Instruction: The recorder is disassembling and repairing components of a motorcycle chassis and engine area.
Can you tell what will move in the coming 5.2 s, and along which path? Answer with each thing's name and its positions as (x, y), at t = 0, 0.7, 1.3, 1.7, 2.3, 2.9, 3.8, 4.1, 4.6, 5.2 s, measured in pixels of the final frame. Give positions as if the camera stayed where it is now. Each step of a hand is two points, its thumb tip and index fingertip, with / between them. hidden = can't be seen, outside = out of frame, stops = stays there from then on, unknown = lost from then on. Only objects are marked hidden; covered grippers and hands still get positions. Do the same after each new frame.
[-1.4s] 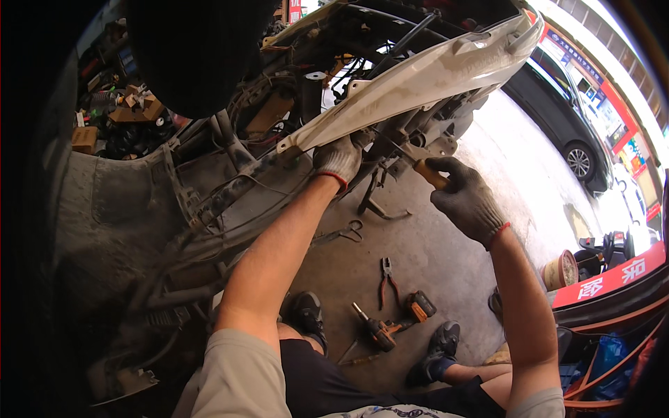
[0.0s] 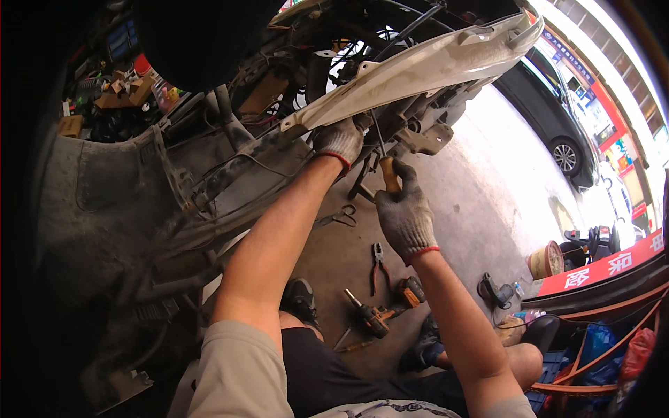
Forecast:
yellow-handled screwdriver: (386, 162) (411, 164) (417, 157) (398, 168) (405, 167) (418, 160) (404, 169) (411, 164) (383, 177) (408, 167)
left hand: (364, 118)/(345, 96) (366, 121)/(344, 96) (369, 119)/(344, 98) (370, 116)/(344, 99) (362, 122)/(344, 96) (361, 122)/(343, 97) (371, 117)/(348, 99) (371, 118)/(347, 101) (366, 119)/(341, 97) (349, 131)/(334, 104)
right hand: (385, 190)/(398, 165) (424, 186)/(425, 168) (431, 177)/(430, 159) (404, 186)/(409, 170) (414, 191)/(417, 177) (432, 178)/(427, 160) (412, 190)/(416, 175) (421, 184)/(422, 166) (382, 201)/(396, 177) (415, 194)/(409, 169)

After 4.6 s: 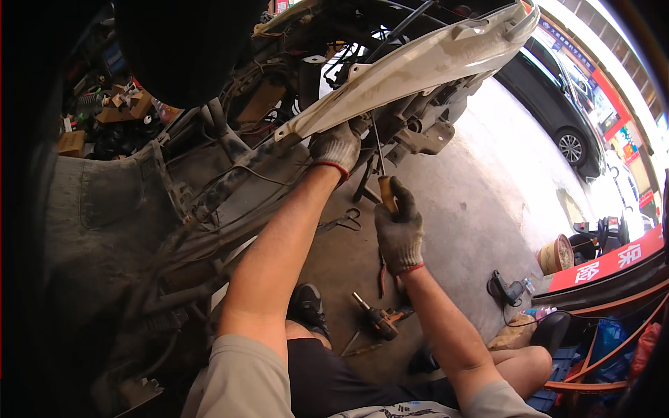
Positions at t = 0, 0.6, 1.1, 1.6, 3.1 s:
yellow-handled screwdriver: (384, 181) (408, 170) (388, 180) (376, 182) (411, 172)
left hand: (364, 121)/(338, 101) (348, 135)/(332, 108) (352, 124)/(324, 113) (342, 126)/(316, 110) (343, 128)/(317, 110)
right hand: (383, 205)/(397, 180) (416, 197)/(410, 171) (389, 204)/(397, 170) (373, 208)/(385, 174) (424, 189)/(410, 171)

